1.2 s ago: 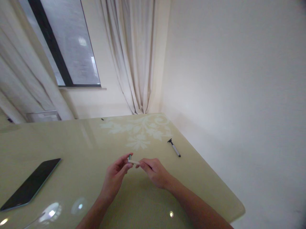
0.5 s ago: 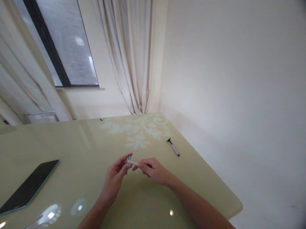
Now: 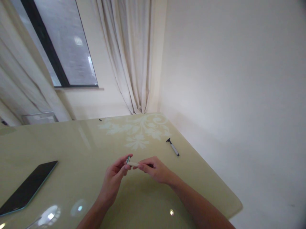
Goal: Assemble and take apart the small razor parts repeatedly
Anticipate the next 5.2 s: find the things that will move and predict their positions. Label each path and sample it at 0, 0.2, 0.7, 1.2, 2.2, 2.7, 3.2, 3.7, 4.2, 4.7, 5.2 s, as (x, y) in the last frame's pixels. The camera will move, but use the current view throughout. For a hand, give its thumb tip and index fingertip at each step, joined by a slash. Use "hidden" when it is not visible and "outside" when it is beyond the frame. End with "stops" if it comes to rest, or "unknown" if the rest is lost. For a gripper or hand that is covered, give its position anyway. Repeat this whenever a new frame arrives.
white toothbrush with dark bristles: (141, 165) (142, 160) (143, 161) (142, 160) (142, 163) (147, 160) (183, 144) (183, 144) (183, 145) (183, 143) (179, 147)
black and green razor cartridge: (129, 160) (129, 162) (129, 162) (129, 161) (129, 163) (128, 160) (160, 153) (164, 146) stops
left hand: (130, 163)/(131, 155) (132, 164)/(132, 156) (130, 163)/(131, 156) (130, 163)/(131, 156) (130, 164)/(131, 157) (128, 162)/(129, 156) (162, 155)/(160, 150) (165, 148)/(161, 143) (163, 149)/(161, 145) (162, 151)/(162, 145) (162, 151)/(161, 145)
right hand: (138, 165)/(135, 171) (140, 161)/(137, 167) (139, 161)/(136, 169) (139, 161)/(134, 165) (138, 162)/(133, 173) (140, 158)/(137, 164) (178, 141)/(175, 144) (177, 143)/(177, 140) (176, 140)/(176, 139) (175, 140)/(175, 140) (172, 144)/(171, 145)

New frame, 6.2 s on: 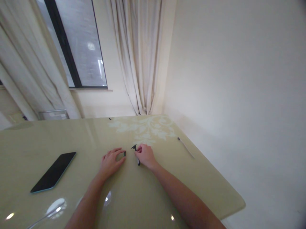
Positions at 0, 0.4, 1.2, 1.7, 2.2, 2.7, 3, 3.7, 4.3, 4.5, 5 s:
white toothbrush with dark bristles: (186, 148) (186, 148) (161, 148) (142, 158) (146, 151) stops
silver and black razor handle: (137, 156) (133, 156) (133, 156) (133, 156) (132, 157) (154, 159) (152, 167) (172, 144) (177, 143) (170, 145) (155, 160)
black and green razor cartridge: (125, 153) (125, 153) (124, 154) (125, 153) (124, 155) (124, 155) (124, 155) (124, 155) (124, 155) (124, 155) (140, 156)
black and green razor cartridge: (134, 146) (131, 146) (131, 146) (131, 146) (130, 146) (150, 146) (143, 158) (156, 154) (170, 147) stops
left hand: (123, 157)/(125, 151) (124, 156)/(125, 151) (124, 156)/(125, 151) (123, 156)/(124, 151) (135, 159)/(131, 166) (149, 161)/(145, 170) (144, 160)/(144, 153) (157, 157)/(157, 150) (154, 154)/(154, 152) (124, 157)/(123, 151) (138, 158)/(137, 153)
right hand: (137, 152)/(137, 152) (136, 149)/(137, 150) (163, 148)/(161, 148) (142, 155)/(141, 150) (154, 155)/(153, 153) (150, 154)/(148, 159) (150, 157)/(147, 172) (175, 135)/(170, 146) (182, 134)/(175, 144) (173, 136)/(167, 146) (153, 151)/(148, 162)

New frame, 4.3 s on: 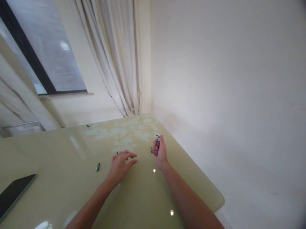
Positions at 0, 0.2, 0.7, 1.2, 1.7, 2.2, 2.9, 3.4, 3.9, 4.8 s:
white toothbrush with dark bristles: (118, 153) (118, 153) (118, 153) (118, 153) (118, 153) (118, 153) (118, 153) (118, 153) (118, 153) (117, 167)
silver and black razor handle: (158, 144) (150, 147) (132, 168) (131, 165) (130, 164) (134, 173) (130, 169) (129, 170) (129, 170) hidden
black and green razor cartridge: (98, 167) (99, 166) (113, 166) (121, 168) (120, 172) (121, 172) (114, 167) (115, 169) (115, 170) hidden
left hand: (134, 159)/(136, 156) (101, 168)/(101, 161) (114, 168)/(114, 162) (125, 175)/(123, 164) (123, 176)/(125, 164) (122, 171)/(128, 172) (116, 172)/(120, 162) (118, 173)/(120, 162) (119, 174)/(120, 165) (121, 172)/(116, 181)
right hand: (161, 134)/(156, 145) (151, 138)/(146, 149) (128, 159)/(124, 171) (121, 170)/(126, 173) (124, 170)/(123, 172) (128, 175)/(124, 171) (126, 168)/(124, 172) (124, 171)/(121, 173) (123, 171)/(124, 178) unknown

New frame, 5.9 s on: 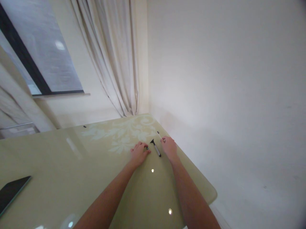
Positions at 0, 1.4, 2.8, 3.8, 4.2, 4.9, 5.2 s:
white toothbrush with dark bristles: (163, 140) (129, 153) (121, 160) (123, 157) (121, 161) (120, 163) (123, 158)
black and green razor cartridge: (147, 148) (126, 163) (111, 160) stops
left hand: (149, 150)/(148, 147) (127, 167)/(127, 158) (112, 162)/(114, 155) stops
right hand: (161, 140)/(160, 140) (131, 152)/(129, 162) (125, 164)/(123, 156) (127, 162)/(125, 156) (126, 165)/(123, 159) (125, 166)/(122, 159) (127, 162)/(124, 155)

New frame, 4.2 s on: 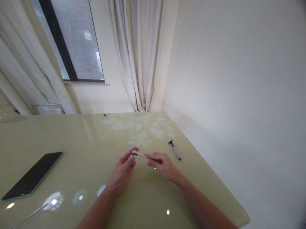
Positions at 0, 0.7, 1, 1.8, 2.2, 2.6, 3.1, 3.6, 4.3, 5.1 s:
white toothbrush with dark bristles: (147, 158) (146, 160) (148, 155) (150, 154) (149, 154) (164, 142) (185, 145) (186, 144) (193, 148) (193, 148)
black and green razor cartridge: (134, 153) (135, 151) (134, 153) (134, 153) (134, 153) (135, 153) (167, 154) (169, 150) (176, 144) (170, 150)
left hand: (134, 155)/(134, 148) (134, 156)/(134, 149) (134, 156)/(135, 149) (133, 156)/(135, 149) (133, 156)/(135, 149) (133, 153)/(135, 149) (160, 153)/(158, 148) (162, 152)/(160, 147) (164, 146)/(162, 140) (165, 150)/(164, 153)
right hand: (147, 162)/(143, 154) (146, 162)/(142, 154) (148, 158)/(145, 151) (149, 158)/(145, 151) (149, 159)/(144, 152) (163, 145)/(159, 142) (184, 146)/(181, 144) (180, 143)/(179, 139) (163, 142)/(161, 146) (162, 150)/(165, 152)

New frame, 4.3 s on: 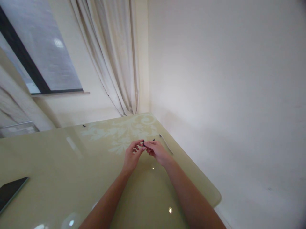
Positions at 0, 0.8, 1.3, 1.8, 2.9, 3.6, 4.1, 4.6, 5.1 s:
white toothbrush with dark bristles: (166, 144) (166, 144) (166, 144) (166, 144) (166, 144) (154, 147) (130, 154) (107, 168) (103, 161)
silver and black razor handle: hidden hidden hidden (157, 146) (126, 163) (109, 166) (109, 166) (108, 167) (129, 173)
black and green razor cartridge: (154, 139) (154, 139) (154, 139) (153, 141) (119, 154) (106, 155) (106, 155) (106, 155) (121, 156)
black and green razor cartridge: (143, 143) (147, 149) (147, 150) (147, 152) (99, 166) (96, 167) (92, 169) stops
left hand: (145, 146)/(143, 141) (142, 150)/(143, 154) unknown
right hand: (143, 143)/(142, 147) (147, 151)/(149, 152) (148, 151)/(150, 151) (158, 140)/(158, 143) (126, 160)/(126, 161) (148, 142)/(150, 141) (141, 151)/(140, 148) (120, 161)/(121, 158) (122, 162)/(120, 168)

